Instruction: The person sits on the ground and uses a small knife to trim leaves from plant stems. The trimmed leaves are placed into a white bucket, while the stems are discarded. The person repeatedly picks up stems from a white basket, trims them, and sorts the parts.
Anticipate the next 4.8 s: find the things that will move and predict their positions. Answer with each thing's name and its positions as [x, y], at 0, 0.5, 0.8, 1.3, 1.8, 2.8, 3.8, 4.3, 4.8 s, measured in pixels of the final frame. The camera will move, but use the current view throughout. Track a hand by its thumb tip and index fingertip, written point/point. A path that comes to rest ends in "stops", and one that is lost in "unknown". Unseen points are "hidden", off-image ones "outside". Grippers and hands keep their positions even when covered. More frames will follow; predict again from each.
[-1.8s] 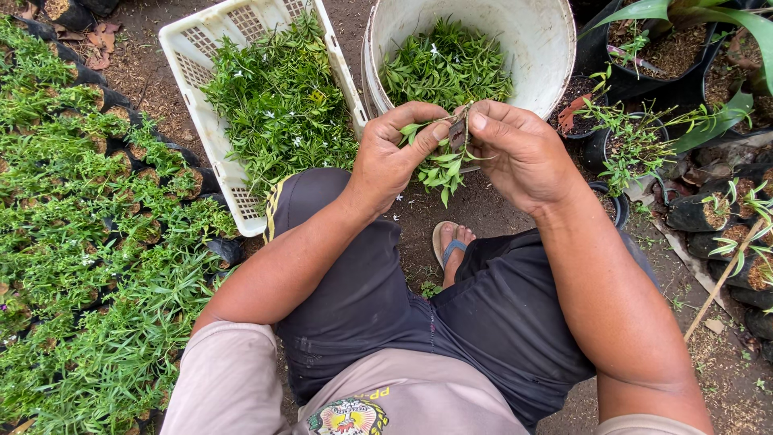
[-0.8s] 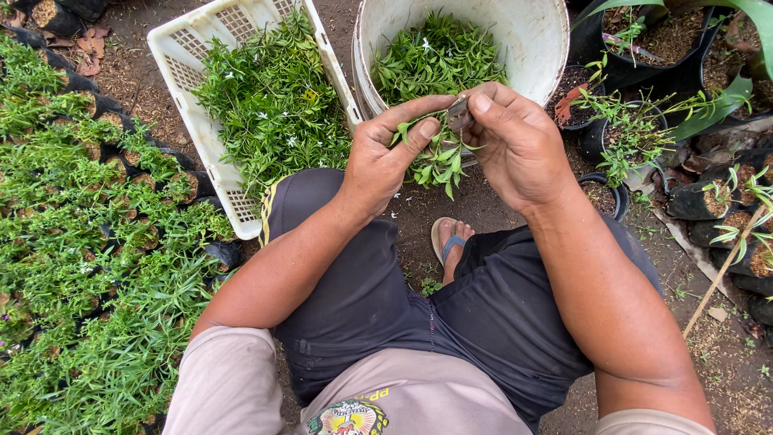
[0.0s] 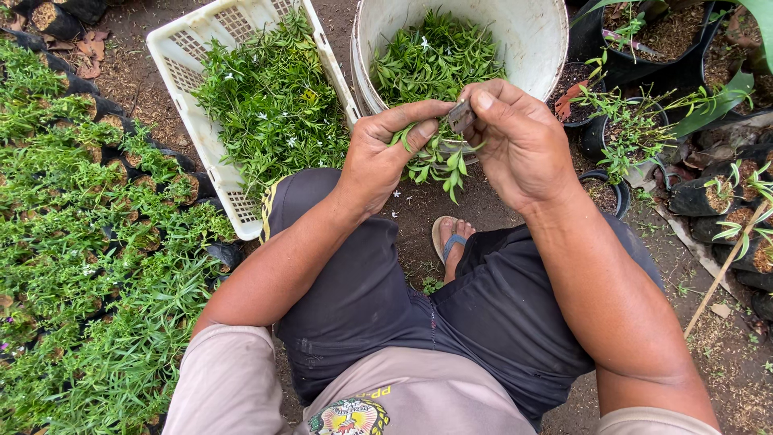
razor blade: [459, 116] [493, 87] [468, 90] [444, 116] [442, 121] [497, 48] [627, 83] [671, 72] [656, 74]
leafy sprig: [437, 155] [426, 137] [416, 145] [420, 151] [425, 152] [405, 106] [422, 72] hidden hidden
small leafy cutting: hidden hidden hidden hidden hidden hidden [489, 179] [473, 174] [466, 171]
left hand: [435, 129]/[447, 107] [424, 115]/[428, 97] [410, 111]/[413, 102] [419, 115]/[423, 104] [422, 117]/[426, 103] [412, 101]/[416, 85] [424, 82]/[413, 51] [511, 174]/[514, 166] [459, 193]/[461, 177]
right hand: [486, 98]/[471, 98] [519, 77]/[505, 85] [492, 79]/[480, 86] [461, 101]/[449, 110] [462, 102]/[451, 110] [511, 35]/[511, 48] [651, 79]/[656, 81] [701, 60]/[703, 50] [682, 60]/[683, 68]

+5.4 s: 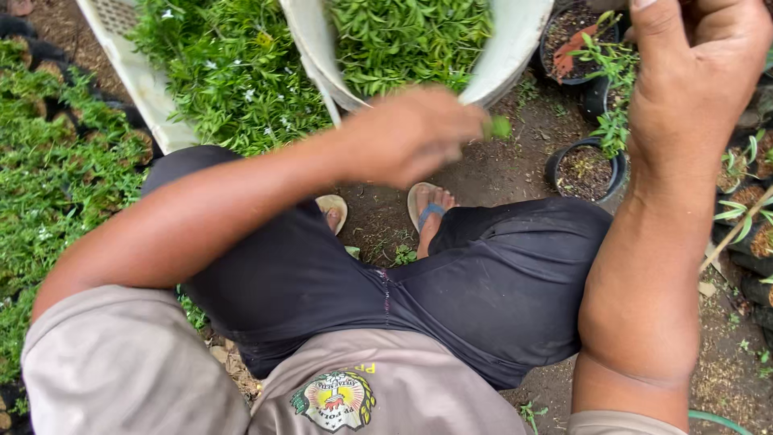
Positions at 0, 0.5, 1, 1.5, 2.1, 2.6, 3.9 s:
razor blade: [566, 34] [510, 14] [486, 14] [464, 20] [393, 88] [376, 166] [561, 63]
leafy sprig: hidden hidden hidden hidden [267, 112] [347, 194] hidden
left hand: [443, 158]/[472, 134] [230, 28]/[231, 18] [251, 36]/[252, 32] [232, 32]/[236, 27] [260, 54]/[266, 38] [362, 155]/[369, 137] [317, 24]/outside
right hand: outside/[636, 1] [535, 2]/[548, 13] [500, 1]/[514, 5] [477, 7]/[489, 7] [420, 80]/[415, 75] [409, 152]/[401, 149] [610, 60]/[592, 69]

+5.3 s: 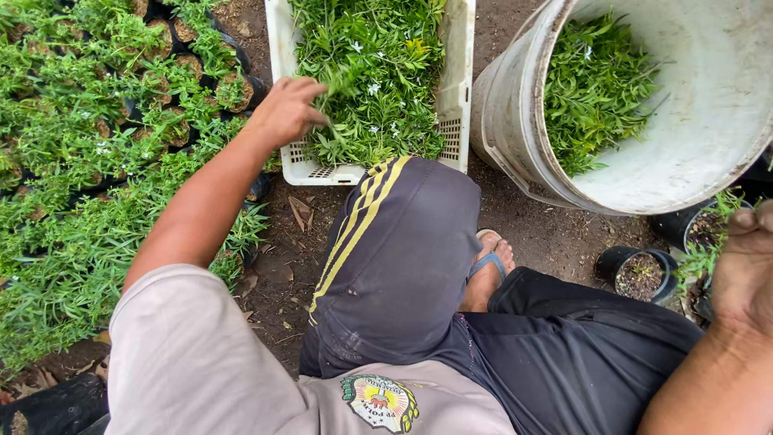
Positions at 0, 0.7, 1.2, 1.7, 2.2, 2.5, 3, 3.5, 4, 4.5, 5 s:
razor blade: hidden [675, 211] [695, 238] [697, 234] [658, 245] [655, 241] outside outside [664, 241] [718, 215] [725, 231]
forked leafy sprig: [338, 91] [525, 186] [585, 220] [592, 244] [607, 264] [600, 264] [634, 165] [681, 100] [693, 128] [769, 184] [733, 116]
left hand: [319, 124]/[327, 127] [541, 118]/[546, 110] [622, 149]/[632, 143] [637, 185]/[641, 173] [642, 231]/[654, 219] [643, 233]/[653, 219] [601, 106]/[607, 91] [577, 99]/[573, 92] [599, 119]/[595, 112] [634, 198]/[633, 192] [624, 189]/[624, 185]

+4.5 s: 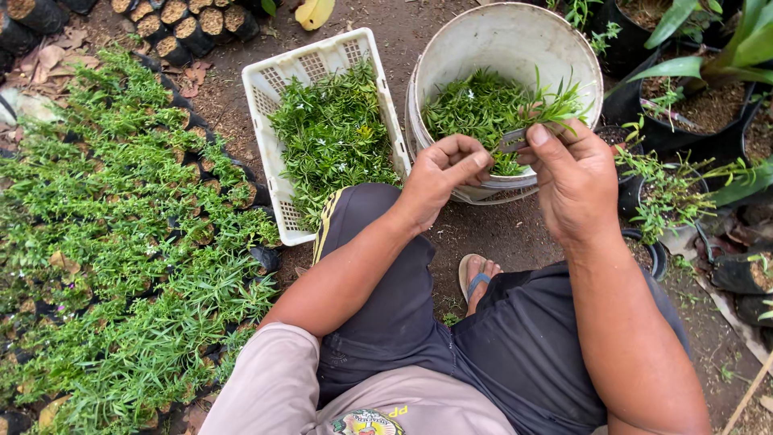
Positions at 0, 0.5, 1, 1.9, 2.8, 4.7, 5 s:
razor blade: [513, 140] [515, 147] [511, 149] [480, 149] [544, 94] hidden hidden
forked leafy sprig: [543, 111] [501, 78] [504, 79] [498, 74] [461, 57] hidden hidden
left hand: [480, 155]/[483, 153] [463, 149]/[468, 148] [468, 148]/[475, 148] [472, 154]/[483, 154] [463, 111]/[464, 114] [397, 121]/[384, 91] [322, 174]/[340, 171]
right hand: [537, 133]/[531, 116] [546, 134]/[537, 130] [535, 137]/[519, 135] [500, 136]/[486, 140] [564, 90]/[552, 93] [652, 73]/[647, 75] [652, 85]/[638, 87]

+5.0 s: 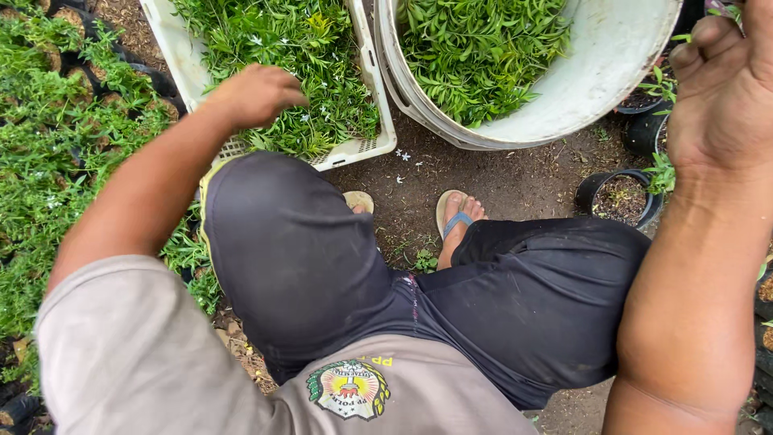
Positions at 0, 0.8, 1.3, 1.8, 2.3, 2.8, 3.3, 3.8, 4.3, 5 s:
razor blade: hidden [560, 17] [569, 130] [549, 133] [540, 138] [528, 141] [533, 141] hidden hidden hidden
leafy sprig: hidden [342, 59] [484, 153] [482, 175] [480, 176] [475, 184] [476, 190] [590, 30] hidden hidden
left hand: [283, 105]/[306, 101] [337, 36]/outside [521, 105]/[528, 91] [527, 120]/[552, 104] [519, 124]/[525, 106] [522, 137]/[532, 117] [525, 143]/[535, 126] [594, 72]/[622, 28] [590, 86]/outside [225, 66]/[226, 60]
right hand: [752, 18]/[729, 18] [596, 5]/[594, 21] [619, 126]/[604, 116] [593, 131]/[579, 125] [588, 131]/[571, 134] [573, 134]/[561, 136] [599, 121]/[583, 126] outside outside outside

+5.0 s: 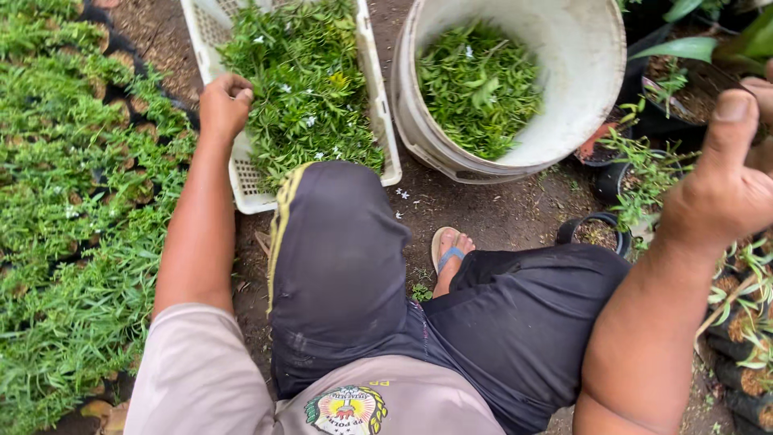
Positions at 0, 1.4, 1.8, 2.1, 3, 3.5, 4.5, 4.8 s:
razor blade: hidden hidden [555, 138] [499, 155] [512, 170] [683, 84] [668, 90] [654, 89]
leafy sprig: hidden [242, 93] [380, 148] [451, 179] [471, 201] hidden hidden hidden
left hand: [251, 90]/[252, 85] [224, 72]/[233, 75] [395, 95]/[411, 64] [473, 139]/[480, 127] [494, 175]/[501, 167] [530, 77]/[541, 59] [277, 142]/[264, 141] [278, 153]/[266, 152]

